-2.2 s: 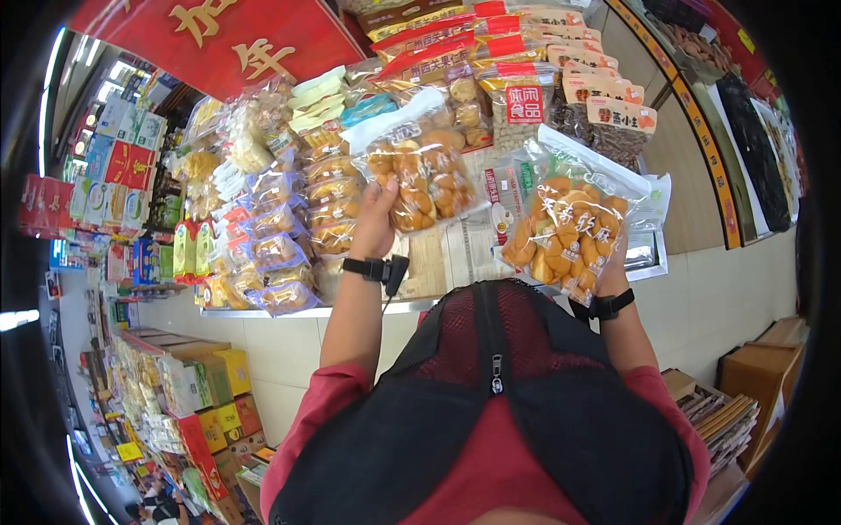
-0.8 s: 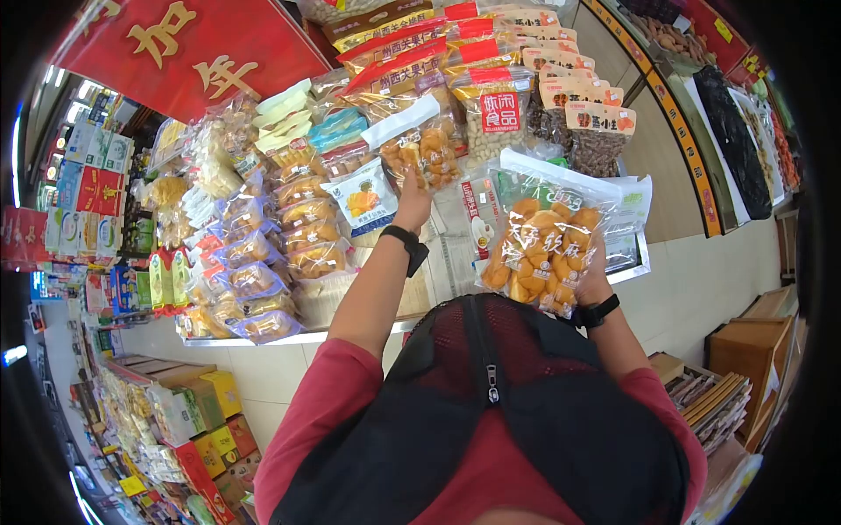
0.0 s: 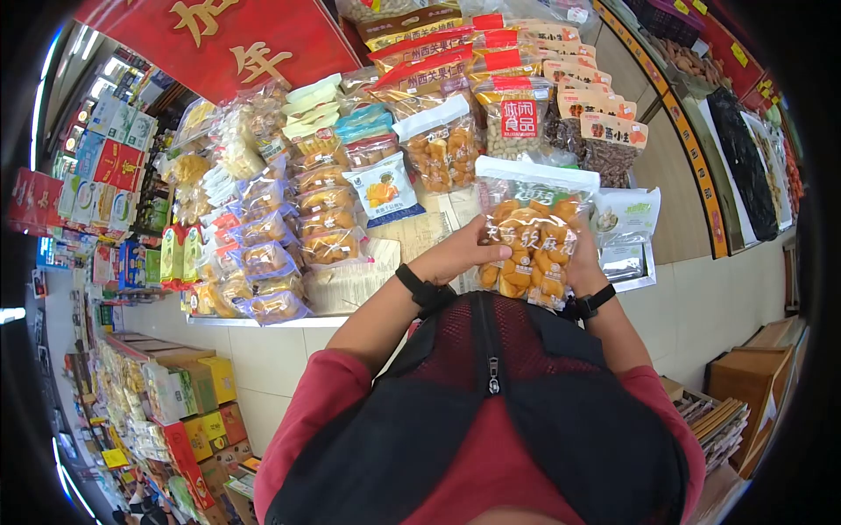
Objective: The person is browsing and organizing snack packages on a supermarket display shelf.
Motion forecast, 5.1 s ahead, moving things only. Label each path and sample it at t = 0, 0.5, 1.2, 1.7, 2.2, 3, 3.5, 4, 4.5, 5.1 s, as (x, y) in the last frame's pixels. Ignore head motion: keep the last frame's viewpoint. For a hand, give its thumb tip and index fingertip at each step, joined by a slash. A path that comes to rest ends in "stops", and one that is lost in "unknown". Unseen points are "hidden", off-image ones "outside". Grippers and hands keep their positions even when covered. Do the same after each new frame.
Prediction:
clear bag of golden dough twists: (531, 236) (444, 190) stops
red-and-white yam cake pack: (497, 214) (497, 214) (497, 214) (497, 214) (497, 214) (508, 213) (511, 218) (535, 217) (497, 213) (531, 202)
left hand: (510, 250)/(506, 211) (420, 211)/(412, 190) (430, 201)/(418, 189) (432, 204)/(411, 197) (475, 247)/(470, 238) (505, 232)/(508, 228) (505, 232)/(491, 210) (531, 259)/(509, 201) (484, 236)/(479, 199) (509, 248)/(509, 208)
right hand: (574, 204)/(536, 204) (537, 213)/(515, 210) (542, 235)/(531, 231) (526, 250)/(523, 239) (517, 260)/(521, 242) (514, 257)/(519, 232) (541, 229)/(522, 231) (587, 209)/(554, 196) (578, 208)/(554, 197) (571, 204)/(534, 196)

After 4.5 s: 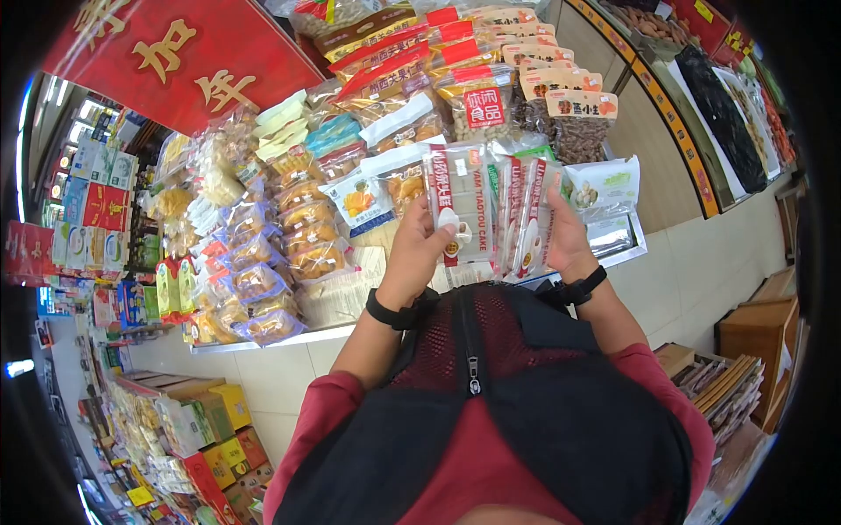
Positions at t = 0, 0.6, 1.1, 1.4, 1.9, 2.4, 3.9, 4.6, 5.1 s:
red-and-white yam cake pack: (460, 205) (490, 189) (484, 202) (481, 212) (468, 215) (479, 202) (474, 213) (459, 204) (470, 227)
red-and-white yam cake pack: (513, 217) (523, 202) (513, 217) (510, 226) (512, 223) (506, 216) (501, 222) (536, 206) (552, 200)
red-and-white yam cake pack: (536, 219) (532, 222) (529, 225) (530, 231) (530, 228) (521, 222) (518, 227) (553, 210) (566, 207)
left hand: (456, 229)/(447, 194) (480, 238)/(476, 198) (494, 227)/(472, 187) (494, 235)/(482, 219) (457, 218)/(445, 196) (486, 221)/(480, 190) (495, 220)/(463, 183) (452, 209)/(439, 181) (459, 223)/(465, 214)
right hand: (550, 188)/(524, 180) (541, 185)/(503, 183) (533, 202)/(514, 193) (536, 207)/(508, 198) (537, 200)/(518, 191) (534, 189)/(503, 190) (524, 202)/(504, 195) (564, 190)/(541, 181) (581, 190)/(559, 180)

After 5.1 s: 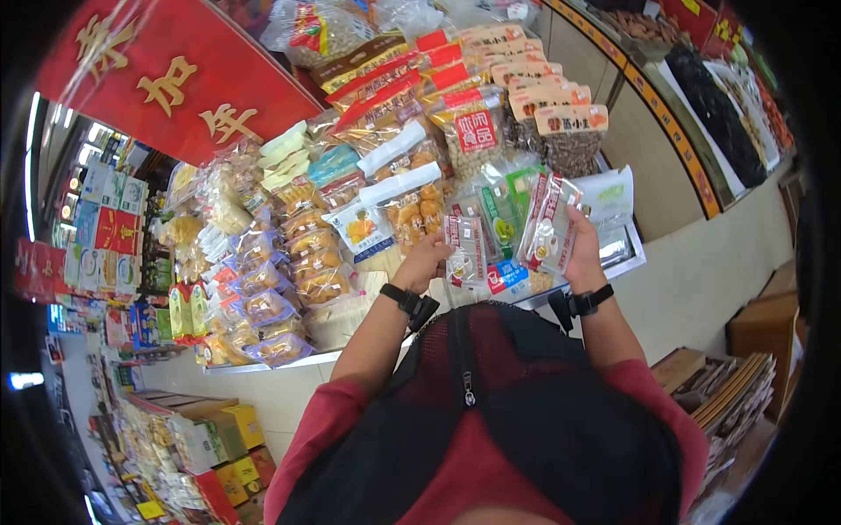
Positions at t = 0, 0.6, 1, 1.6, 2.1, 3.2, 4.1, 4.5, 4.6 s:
red-and-white yam cake pack: (464, 251) (469, 227) (472, 229) (471, 230) (461, 222) hidden hidden hidden hidden
red-and-white yam cake pack: (541, 220) (549, 221) (540, 223) (520, 233) (504, 243) (472, 231) (473, 231) (462, 225) (462, 225)
red-and-white yam cake pack: (556, 226) (563, 227) (553, 228) (534, 236) (521, 243) (534, 236) (525, 243) (509, 249) (503, 248)
left hand: (454, 247)/(460, 238) (461, 235)/(460, 224) (476, 251)/(470, 242) (477, 247)/(476, 242) (489, 246)/(499, 245) (460, 243)/(460, 242) (462, 249)/(457, 248) (490, 245)/(490, 259) (494, 252)/(492, 262)
right hand: (570, 208)/(549, 199) (574, 212)/(555, 203) (566, 208)/(545, 201) (545, 214)/(524, 211) (530, 219)/(509, 219) (550, 213)/(530, 210) (535, 221)/(516, 220) (521, 225)/(502, 226) (513, 228)/(497, 226)

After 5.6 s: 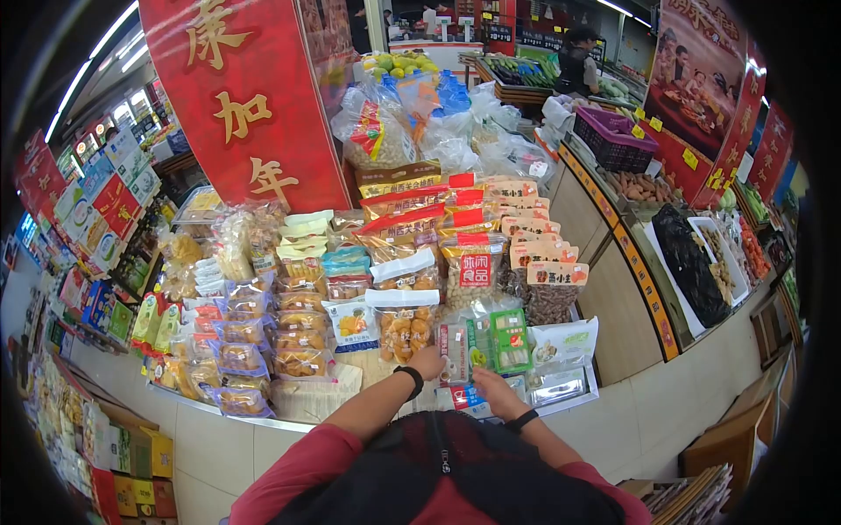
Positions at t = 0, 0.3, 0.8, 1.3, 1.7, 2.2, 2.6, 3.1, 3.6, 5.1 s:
left hand: (445, 357)/(436, 361) (443, 364)/(435, 375) (446, 370)/(442, 375) stops
right hand: (473, 378)/(470, 370) (470, 380)/(466, 373) (460, 380)/(458, 368) (459, 380)/(464, 367) (457, 383)/(459, 368) (456, 387)/(464, 367) stops

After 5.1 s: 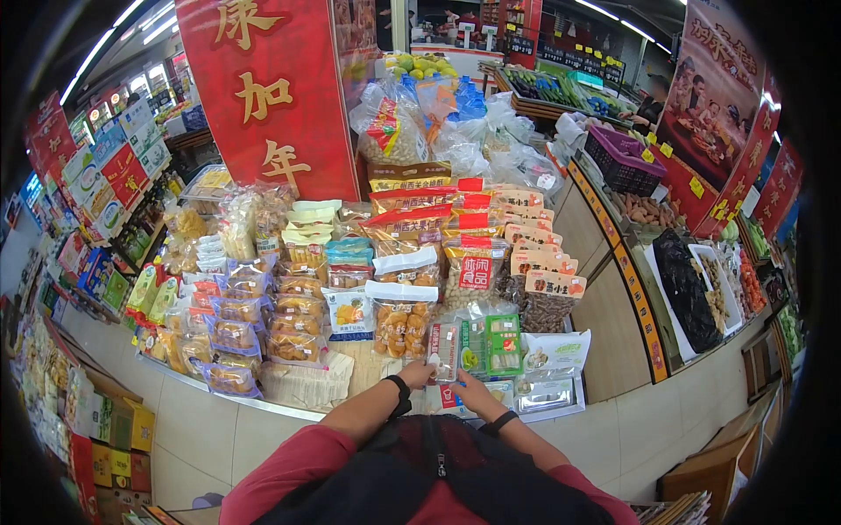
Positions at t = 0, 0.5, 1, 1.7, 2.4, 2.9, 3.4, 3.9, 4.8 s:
right hand: (452, 387)/(453, 370) (451, 386)/(451, 372) (450, 386)/(452, 373) (451, 386)/(452, 375) (449, 386)/(454, 374) (449, 387)/(455, 373) (453, 385)/(456, 373) (483, 386)/(477, 383) (491, 402)/(489, 407)

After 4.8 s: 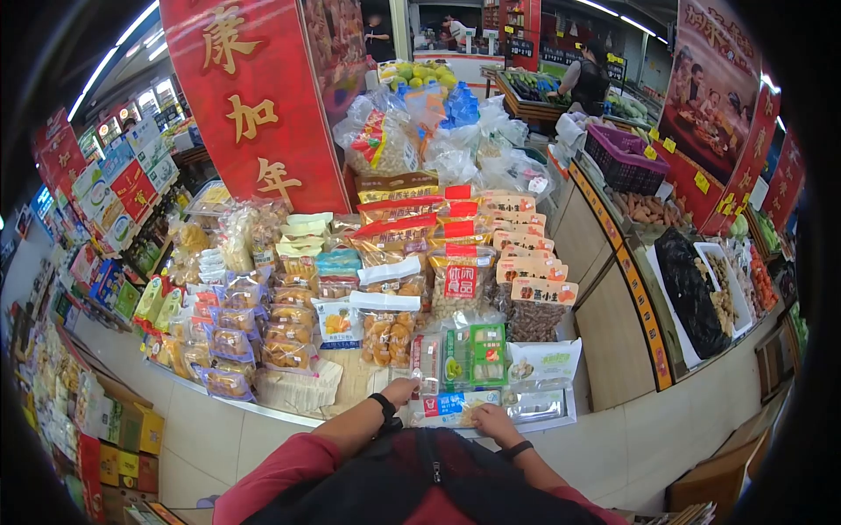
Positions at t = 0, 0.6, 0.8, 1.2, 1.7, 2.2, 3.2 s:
left hand: (419, 379)/(421, 388) (420, 381)/(424, 388) (420, 381)/(423, 387) (408, 383)/(410, 387) (346, 410)/(338, 403) (336, 417)/(332, 417) (333, 420)/(328, 422)
right hand: (474, 412)/(473, 417) (474, 414)/(474, 417) (474, 413)/(473, 416) (474, 416)/(474, 417) (416, 427)/(420, 422) (400, 435)/(404, 422) (395, 448)/(397, 422)

